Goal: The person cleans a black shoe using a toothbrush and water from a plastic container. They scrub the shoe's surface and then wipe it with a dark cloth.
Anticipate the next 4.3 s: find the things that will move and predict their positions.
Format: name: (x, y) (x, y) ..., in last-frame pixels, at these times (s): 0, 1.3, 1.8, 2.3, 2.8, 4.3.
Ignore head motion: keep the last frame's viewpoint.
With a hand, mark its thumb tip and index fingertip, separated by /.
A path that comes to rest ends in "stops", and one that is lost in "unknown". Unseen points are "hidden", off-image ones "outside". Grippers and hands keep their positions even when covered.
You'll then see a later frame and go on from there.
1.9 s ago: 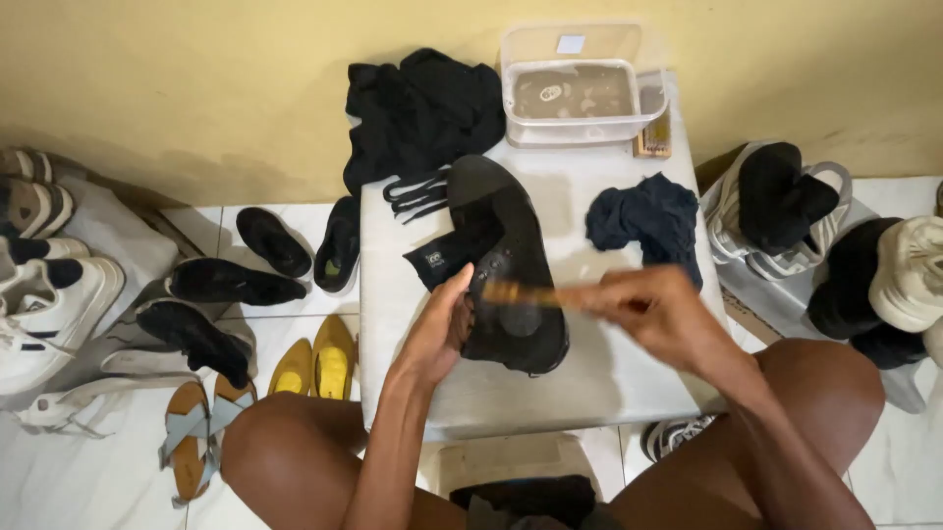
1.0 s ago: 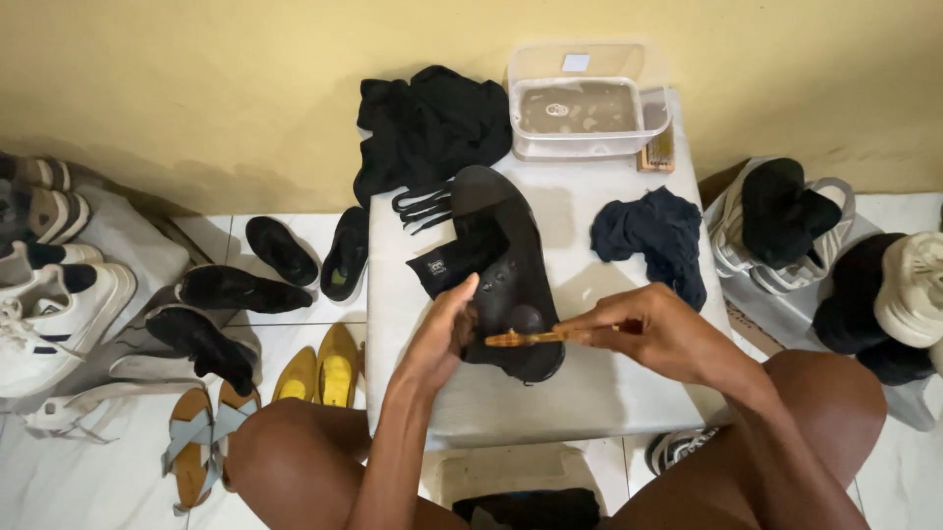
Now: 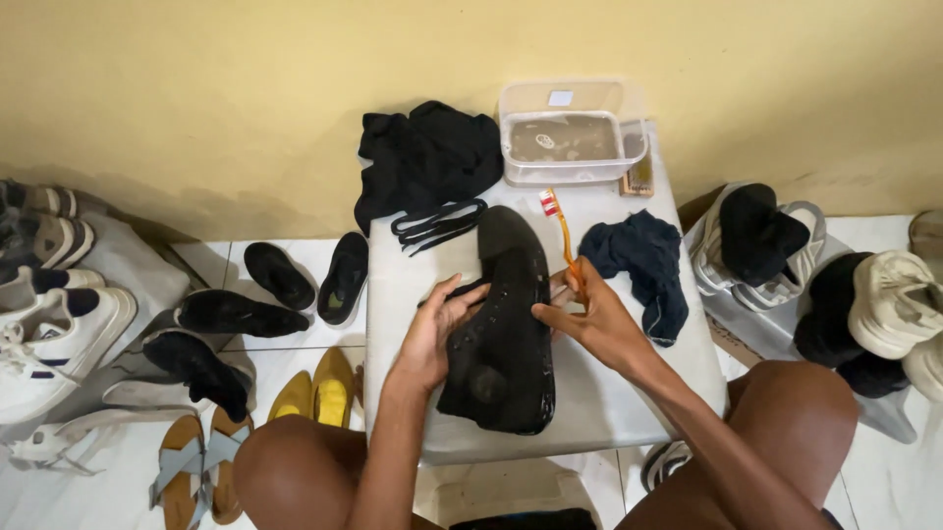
black high-top canvas shoe: (507, 324) (495, 309) (498, 312) (513, 309) (509, 283) (504, 305)
orange toothbrush: (566, 240) (616, 138) (618, 153) (617, 159) (617, 160) (572, 293)
left hand: (459, 276)/(500, 287) (497, 332)/(507, 276) (500, 310)/(512, 302) (528, 296)/(526, 278) (528, 281)/(530, 268) (511, 311)/(537, 275)
right hand: (536, 312)/(572, 296) (629, 149)/(622, 140) (634, 167)/(629, 151) (635, 174)/(629, 159) (637, 182)/(626, 161) (596, 301)/(578, 292)

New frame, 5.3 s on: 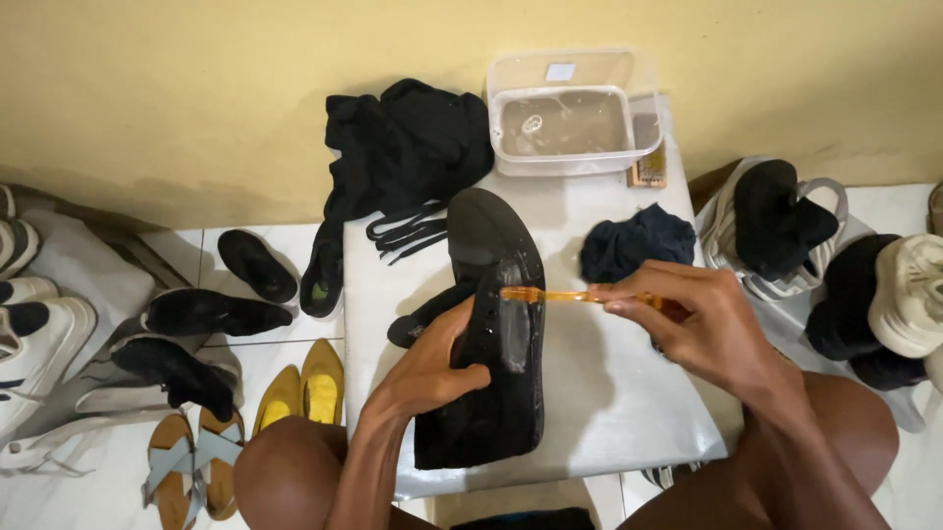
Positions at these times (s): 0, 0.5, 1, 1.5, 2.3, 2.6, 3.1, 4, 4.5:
orange toothbrush: (575, 296) (580, 330) (581, 333) (579, 295) (579, 299) (586, 275) (575, 326) (562, 321) (554, 363)
left hand: (482, 372)/(524, 287) (483, 377)/(528, 296) (490, 381)/(536, 326) (483, 374)/(529, 309) (483, 379)/(530, 310) (479, 381)/(521, 318) (479, 376)/(525, 309) (474, 379)/(515, 294) (472, 370)/(510, 299)
right hand: (609, 309)/(595, 309) (614, 335)/(596, 342) (612, 343)/(596, 339) (617, 314)/(606, 309) (614, 311)/(597, 313) (624, 299)/(607, 295) (609, 337)/(595, 340) (597, 327)/(583, 330) (579, 360)/(564, 364)

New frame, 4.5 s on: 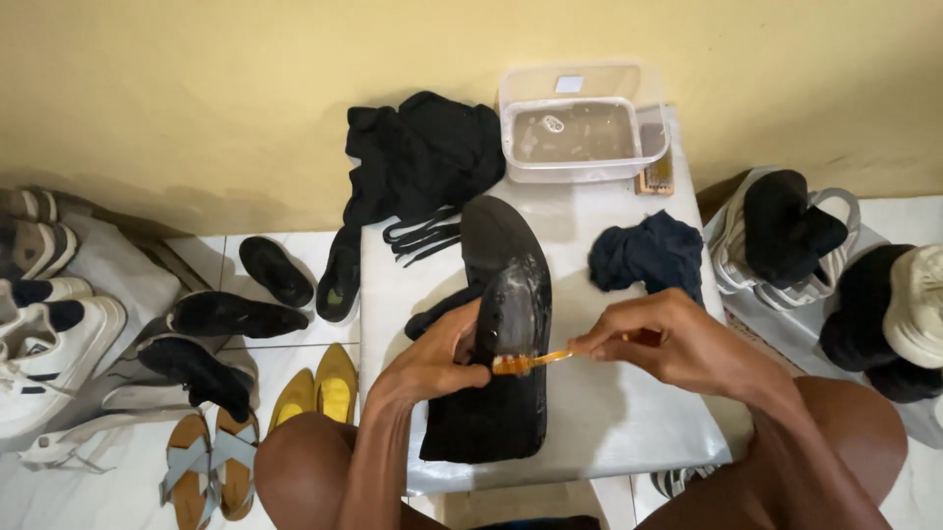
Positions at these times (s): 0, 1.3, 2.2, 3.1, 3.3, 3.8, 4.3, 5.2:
black high-top canvas shoe: (501, 333) (495, 328) (488, 324) (485, 316) (484, 320) (483, 317) (522, 326) (503, 346)
orange toothbrush: (560, 355) (570, 298) (569, 306) (565, 301) (567, 306) (564, 359) (594, 341) (575, 331)
left hand: (482, 366)/(519, 297) (479, 372)/(520, 289) (473, 369)/(515, 284) (471, 366)/(511, 287) (471, 368)/(512, 287) (472, 364)/(509, 288) (501, 353)/(526, 301) (508, 403)/(496, 314)
right hand: (584, 353)/(569, 356) (596, 306)/(583, 301) (590, 317)/(579, 317) (589, 310)/(575, 306) (593, 312)/(579, 315) (584, 359)/(573, 361) (625, 341)/(605, 334) (601, 338)/(586, 332)

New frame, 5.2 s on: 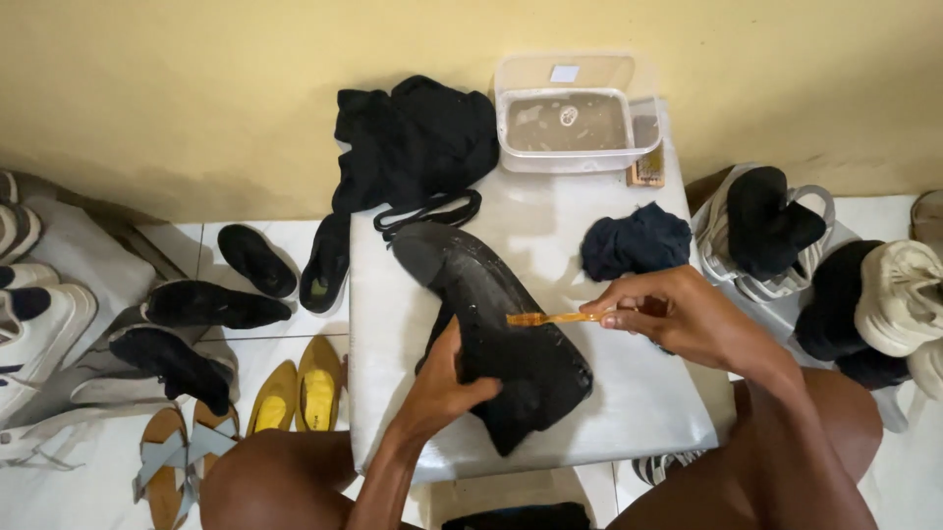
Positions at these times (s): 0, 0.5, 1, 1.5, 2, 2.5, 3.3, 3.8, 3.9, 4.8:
black high-top canvas shoe: (498, 333) (498, 319) (499, 318) (496, 315) (509, 313) (517, 321) stops
orange toothbrush: (572, 317) (568, 332) (566, 346) (553, 323) (559, 290) (564, 282) (566, 331) (569, 321) (569, 311) (568, 341)
left hand: (503, 390)/(491, 300) (516, 369)/(513, 307) (510, 364)/(506, 297) (490, 352)/(455, 288) (509, 355)/(475, 272) (511, 383)/(486, 279) (511, 388)/(494, 275) (510, 375)/(492, 276) (512, 376)/(494, 276) (508, 384)/(494, 280)
right hand: (597, 324)/(582, 318) (596, 337)/(581, 335) (586, 347)/(576, 353) (576, 325)/(557, 325) (584, 302)/(565, 292) (594, 292)/(581, 295) (591, 334)/(584, 340) (597, 335)/(581, 331) (600, 326)/(584, 321) (597, 340)/(589, 348)

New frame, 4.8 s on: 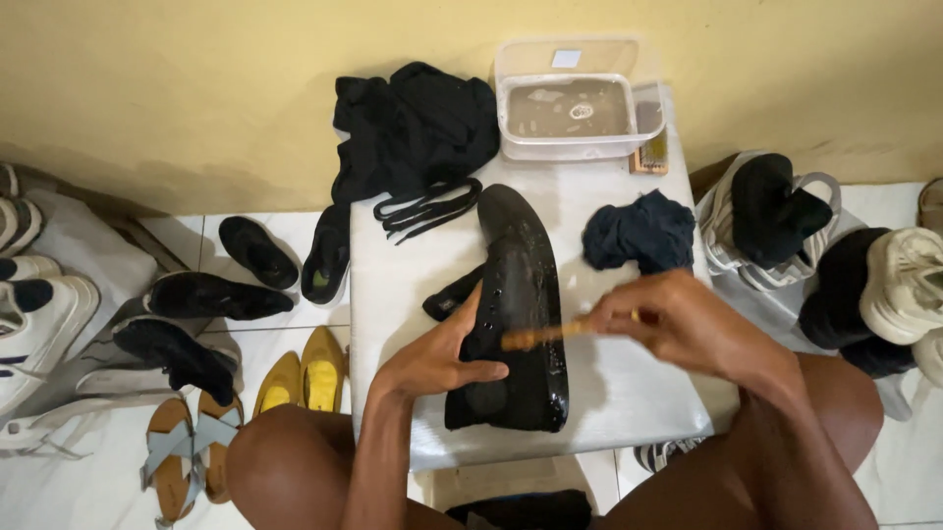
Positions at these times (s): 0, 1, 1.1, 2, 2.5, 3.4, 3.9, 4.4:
orange toothbrush: (569, 330) (570, 291) (573, 345) (573, 360) (568, 293) (560, 302) (563, 353) (553, 287)
left hand: (509, 374)/(495, 269) (506, 365)/(496, 265) (504, 367)/(492, 269) (500, 366)/(486, 271) (502, 373)/(491, 274) (493, 393)/(490, 276) stops
right hand: (598, 329)/(590, 337) (597, 299)/(581, 290) (604, 359)/(587, 355) (598, 365)/(579, 360) (594, 304)/(582, 293) (584, 313)/(569, 311) (592, 354)/(575, 352) (583, 305)/(568, 295)

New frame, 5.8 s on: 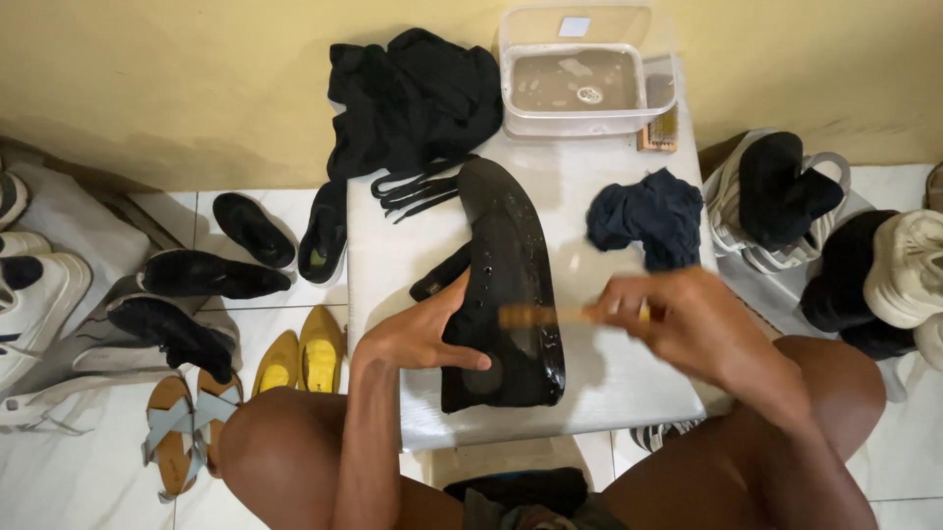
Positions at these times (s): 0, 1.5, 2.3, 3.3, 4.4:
black high-top canvas shoe: (507, 287) (500, 287) (494, 287) (505, 305) (509, 308)
orange toothbrush: (570, 315) (569, 331) (559, 348) (618, 87) (651, 119)
left hand: (495, 364)/(490, 250) (480, 368)/(480, 251) (481, 365)/(477, 248) (492, 366)/(483, 259) (421, 271)/(504, 254)
right hand: (603, 326)/(591, 323) (598, 330)/(592, 335) (577, 352)/(569, 348) (630, 97)/(630, 84) (664, 147)/(662, 124)

